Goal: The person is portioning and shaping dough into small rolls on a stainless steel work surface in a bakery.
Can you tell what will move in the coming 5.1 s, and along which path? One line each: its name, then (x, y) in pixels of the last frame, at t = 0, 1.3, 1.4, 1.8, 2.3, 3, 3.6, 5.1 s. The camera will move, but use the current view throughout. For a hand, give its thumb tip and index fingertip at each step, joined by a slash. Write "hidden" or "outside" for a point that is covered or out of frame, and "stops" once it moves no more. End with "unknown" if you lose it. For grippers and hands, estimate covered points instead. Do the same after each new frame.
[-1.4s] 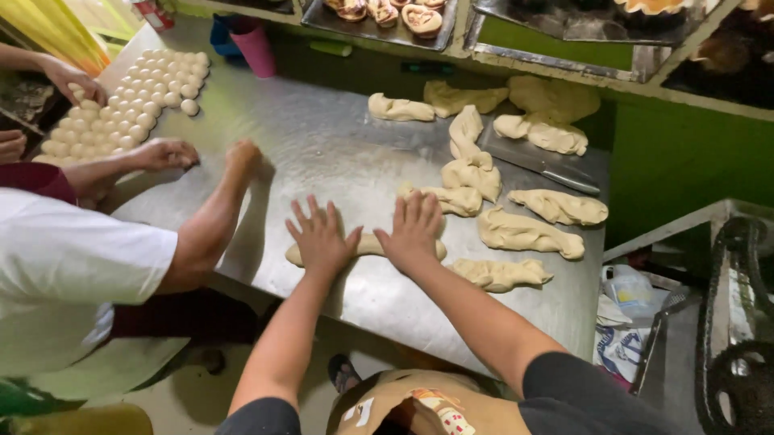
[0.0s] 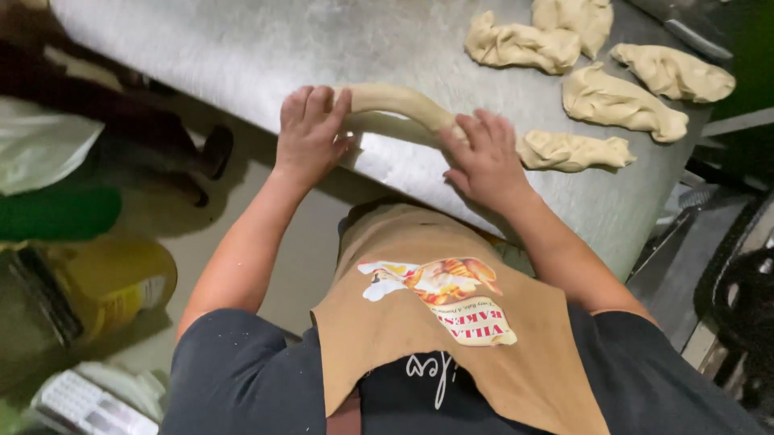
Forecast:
dough log: (397, 100) (380, 110) (361, 107) outside (274, 0) (230, 62) (238, 61) (279, 54)
left hand: (356, 134)/(347, 100) (388, 148)/(385, 79) (395, 125)/(400, 72) outside (304, 40)/(312, 48) (188, 12)/(180, 23) (220, 36)/(220, 23) (310, 60)/(311, 49)
right hand: (443, 161)/(448, 131) (416, 130)/(428, 108) (381, 109)/(385, 82) outside (278, 14)/(285, 21) outside/(277, 1) outside (349, 42)/(339, 18)

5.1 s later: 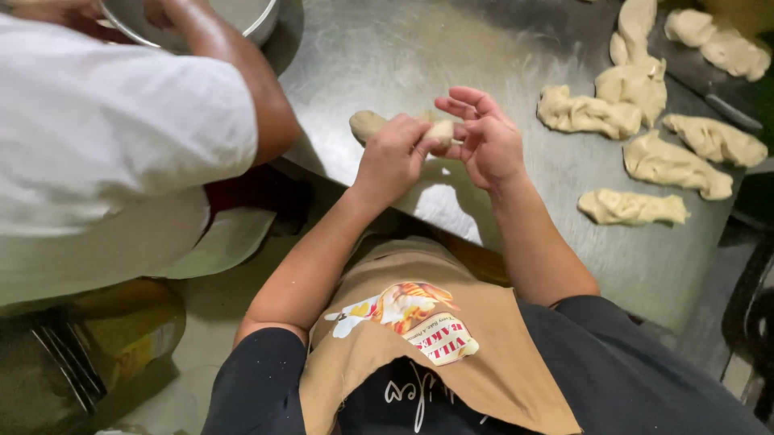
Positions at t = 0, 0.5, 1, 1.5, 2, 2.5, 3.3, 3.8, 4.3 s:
dough log: (393, 129) (374, 146) (388, 129) (388, 129) (379, 126) (370, 134) (348, 114) (355, 115) (341, 102)
small dough piece: hidden hidden (426, 50) hidden hidden hidden hidden outside outside
left hand: (439, 141)/(436, 129) (398, 180)/(390, 184) (328, 182)/(320, 187) (329, 170)/(325, 161) (405, 134)/(401, 126) (412, 151)/(402, 139) (343, 56)/(305, 60) (345, 79)/(344, 66) (343, 36)/(307, 54)
right hand: (464, 121)/(452, 98) (399, 208)/(406, 234) (422, 57)/(433, 21) unknown

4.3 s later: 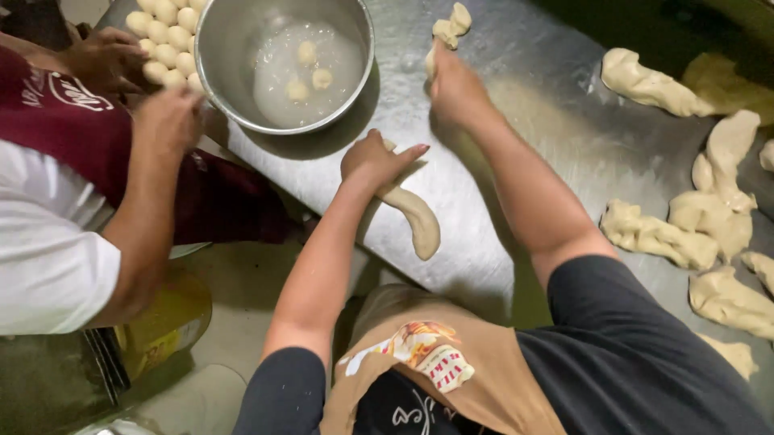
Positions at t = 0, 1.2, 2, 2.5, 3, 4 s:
dough log: (406, 203) (391, 213) (375, 220) (379, 215) (357, 197) (342, 211)
small dough piece: (432, 60) (431, 45) (431, 45) (431, 45) (431, 45) hidden
left hand: (423, 149)/(382, 149) (381, 169)/(361, 140) (385, 163)/(358, 160) (393, 173)/(382, 144) (368, 150)/(353, 146) (355, 203)/(337, 181)
right hand: (429, 82)/(429, 74) (421, 70)/(426, 72) (395, 122)/(400, 106) (387, 164)/(372, 157) (384, 145)/(379, 139) (362, 186)/(380, 193)

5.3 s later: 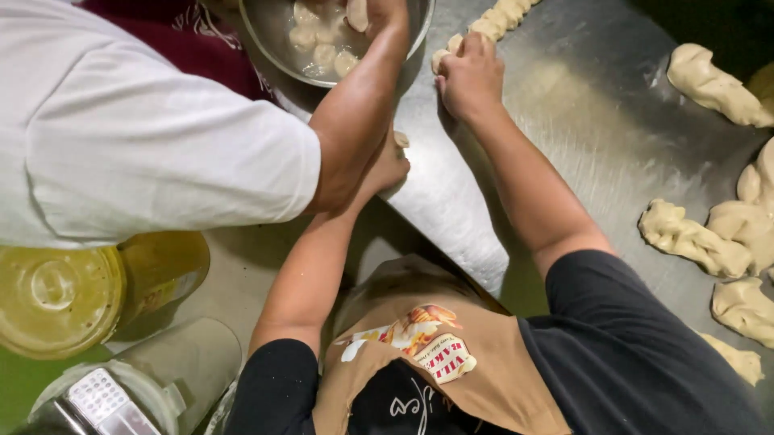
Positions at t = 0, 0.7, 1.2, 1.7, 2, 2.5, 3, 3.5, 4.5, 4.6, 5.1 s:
dough log: (399, 143) hidden hidden hidden (367, 163) (365, 172) (364, 180) (362, 190) (404, 180) (412, 187) (516, 226)
left hand: (413, 157)/(393, 124) (390, 157)/(373, 113) (392, 181)/(367, 138) (385, 174)/(355, 132) (383, 181)/(362, 143) (382, 182)/(379, 173) (374, 163)/(348, 157) (368, 200)/(360, 175) (425, 177)/(397, 189) (443, 188)/(409, 188) (541, 237)/(545, 188)
right hand: (438, 71)/(448, 73) (390, 182)/(399, 191) (389, 143)/(385, 144) (372, 213)/(367, 214) (411, 89)/(421, 82) (374, 168)/(372, 156) (387, 178)/(385, 179) (368, 181)/(377, 175) (450, 96)/(456, 84) (494, 113)/(502, 86) (687, 261)/(685, 240)

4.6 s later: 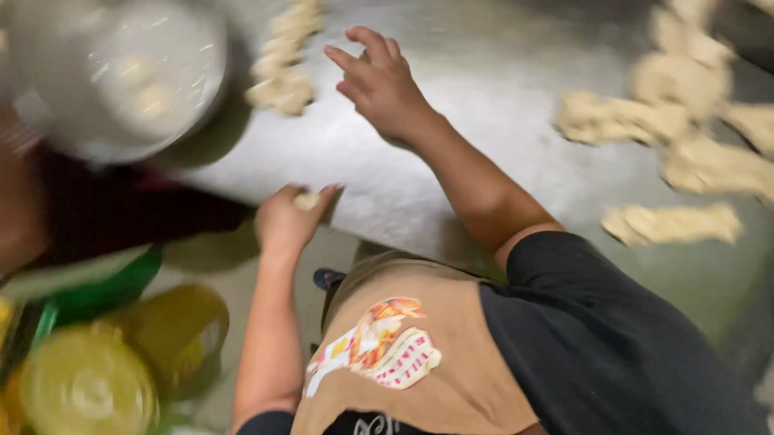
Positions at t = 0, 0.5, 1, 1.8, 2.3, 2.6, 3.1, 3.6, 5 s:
dough log: (307, 201) (422, 194) hidden hidden hidden hidden hidden hidden hidden
dough log: (623, 120) (601, 139) (409, 227) (404, 135) (406, 179) (382, 200) (330, 193) (319, 189) (313, 192)
left hand: (334, 190)/(310, 199) (450, 194)/(433, 143) (410, 253)/(395, 218) (395, 124)/(370, 97) (432, 205)/(410, 178) (450, 193)/(443, 132) (326, 131)/(335, 139) (304, 149)/(262, 140) (305, 155)/(258, 103)
right hand: (348, 89)/(338, 58) (604, 155)/(591, 136) (414, 251)/(415, 218) (406, 117)/(417, 73) (485, 172)/(484, 147) (433, 204)/(440, 196) (287, 146)/(320, 141) (306, 66)/(297, 30) (302, 100)/(296, 92)

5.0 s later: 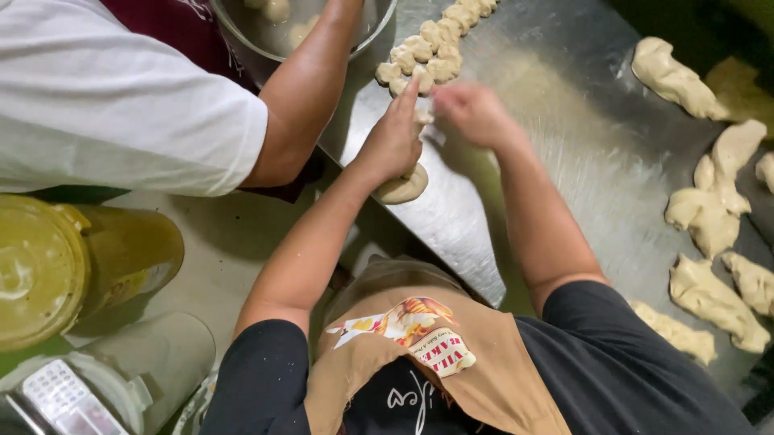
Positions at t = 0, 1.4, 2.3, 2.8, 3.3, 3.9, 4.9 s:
dough log: (406, 175) (409, 177) (397, 155) (397, 145) (397, 133) hidden (412, 127)
left hand: (421, 141)/(410, 80) (440, 150)/(444, 145) (413, 113)/(417, 72) (472, 132)/(470, 143) (438, 130)/(405, 92) (451, 144)/(441, 145) (426, 144)/(419, 137)
right hand: (439, 97)/(435, 89) (450, 142)/(435, 125) (463, 39)/(461, 34) (461, 122)/(465, 133) (492, 18)/(500, 7) (436, 114)/(448, 137) (422, 115)/(416, 114)

